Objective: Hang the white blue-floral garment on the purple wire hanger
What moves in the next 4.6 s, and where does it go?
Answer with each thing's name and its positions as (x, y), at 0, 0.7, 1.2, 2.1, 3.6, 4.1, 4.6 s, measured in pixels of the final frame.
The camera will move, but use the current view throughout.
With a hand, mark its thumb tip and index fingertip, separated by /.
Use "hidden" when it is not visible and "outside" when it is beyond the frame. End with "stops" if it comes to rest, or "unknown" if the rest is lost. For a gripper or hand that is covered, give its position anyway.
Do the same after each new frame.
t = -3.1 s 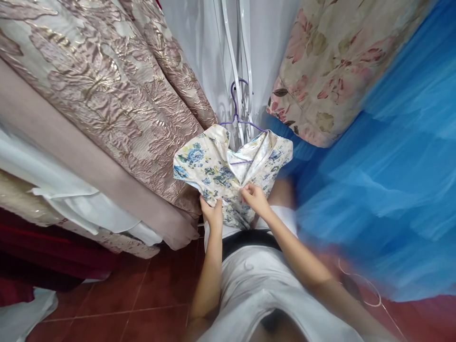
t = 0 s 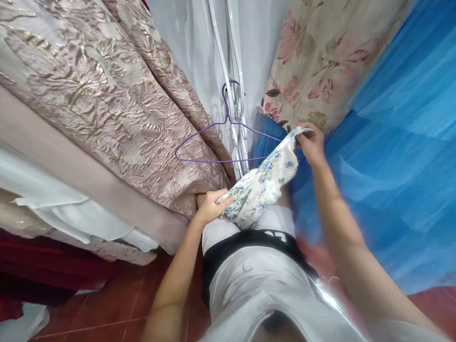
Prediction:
white blue-floral garment: (262, 185) (226, 188) (223, 170) (232, 175) hidden hidden (234, 178)
purple wire hanger: (229, 131) (229, 131) (229, 131) (229, 131) hidden hidden (242, 124)
left hand: (233, 197)/(221, 205) (176, 190)/(177, 174) (167, 133)/(168, 130) (197, 129)/(196, 126) unknown
right hand: (294, 132)/(295, 132) (255, 135)/(252, 133) (259, 131)/(259, 132) (265, 133)/(270, 137) (256, 248)/(231, 241) (240, 264)/(230, 257) (246, 205)/(245, 203)

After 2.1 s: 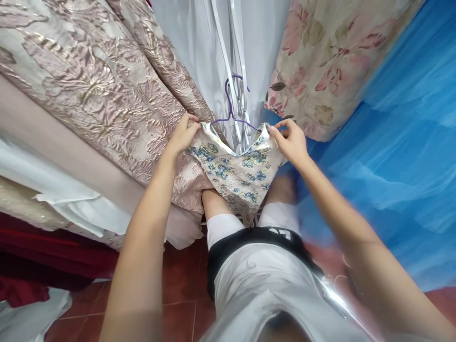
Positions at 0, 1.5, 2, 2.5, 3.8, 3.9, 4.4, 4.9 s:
white blue-floral garment: (237, 173) hidden hidden (238, 175) (247, 171) (247, 170) (247, 166) (246, 169)
purple wire hanger: (232, 122) hidden hidden (244, 120) stops
right hand: (269, 129)/(275, 134) (259, 245)/(235, 238) (244, 260)/(235, 253) (251, 203)/(250, 200) (257, 184)/(257, 189) (254, 166)/(255, 171) (254, 141)/(254, 146) (251, 156)/(253, 163)

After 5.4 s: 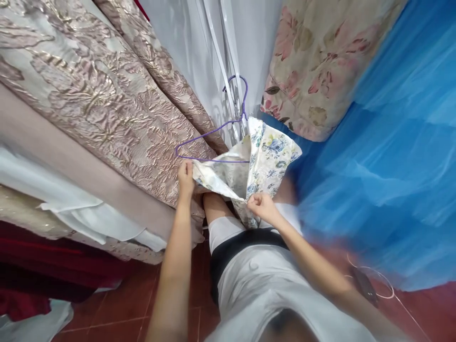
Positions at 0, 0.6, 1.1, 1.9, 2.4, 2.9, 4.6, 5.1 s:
white blue-floral garment: (253, 176) (274, 164) (277, 185) (322, 218) (315, 224) (263, 187) (263, 175) (256, 174)
purple wire hanger: (239, 128) (239, 128) (239, 128) (239, 128) (239, 128) (239, 128) (246, 125) (243, 119)
left hand: (191, 161)/(195, 168) (277, 183)/(279, 183) (270, 183)/(269, 186) (251, 196)/(247, 196) (250, 199)/(254, 210) (206, 179)/(210, 180) (229, 133)/(229, 140) (229, 120)/(228, 128)
right hand: (248, 208)/(250, 210) (261, 187)/(260, 165) (263, 197)/(264, 208) (351, 188)/(340, 193) unknown

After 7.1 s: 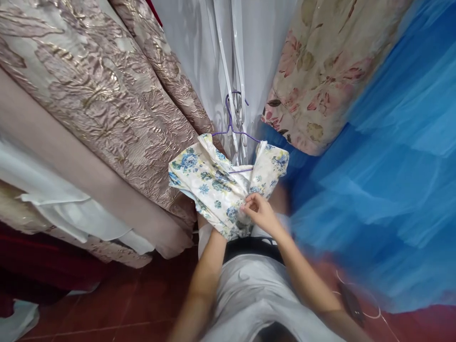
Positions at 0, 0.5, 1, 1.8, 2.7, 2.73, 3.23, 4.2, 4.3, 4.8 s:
white blue-floral garment: (228, 188) (227, 192) (228, 187) (232, 181) (235, 184) (235, 185) (225, 176) (244, 223) (252, 226) (274, 196)
right hand: (242, 206)/(246, 203) (245, 202)/(250, 201) (243, 204)/(247, 212) (237, 156)/(240, 168) (239, 151)/(243, 158) (239, 150)/(242, 158) (243, 193)/(246, 198) (242, 215)/(247, 217) (251, 210)/(259, 216) (306, 142)/(311, 144)

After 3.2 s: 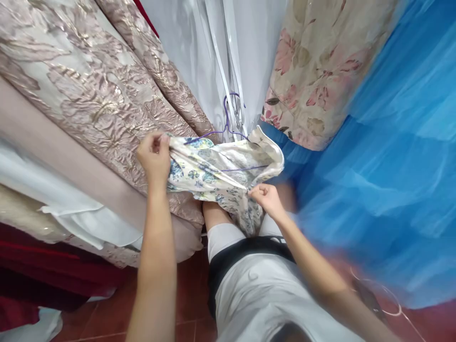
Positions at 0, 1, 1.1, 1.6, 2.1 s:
white blue-floral garment: (229, 177) (251, 222) (260, 225) (279, 194) (242, 191)
left hand: (171, 137)/(171, 138) (254, 210)/(249, 197) (258, 220)/(255, 205) (241, 216)/(236, 222) (185, 184)/(186, 181)
right hand: (248, 193)/(252, 197) (249, 214)/(253, 216) (257, 209)/(265, 214) (307, 137)/(312, 139) (258, 145)/(263, 149)

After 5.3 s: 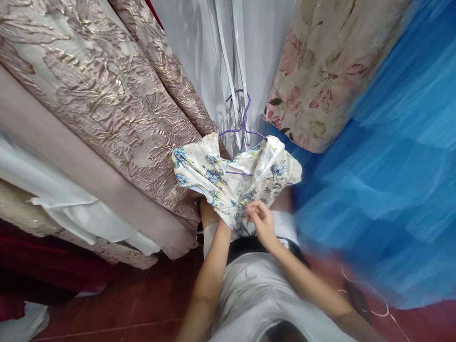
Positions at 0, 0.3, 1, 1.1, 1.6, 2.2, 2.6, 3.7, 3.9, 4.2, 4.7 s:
white blue-floral garment: (237, 183) (239, 183) (246, 180) (247, 181) (244, 178) (245, 179) (247, 184) (263, 189) (266, 206) (259, 221) (260, 226)
right hand: (247, 209)/(247, 211) (241, 205)/(241, 203) (248, 210)/(250, 217) (248, 212)/(250, 218) (251, 180)/(251, 185) (249, 152)/(248, 157) (247, 152)/(250, 161) (257, 222)/(260, 226) (261, 240)/(265, 243) (252, 238)/(252, 218) (264, 222)/(260, 221)

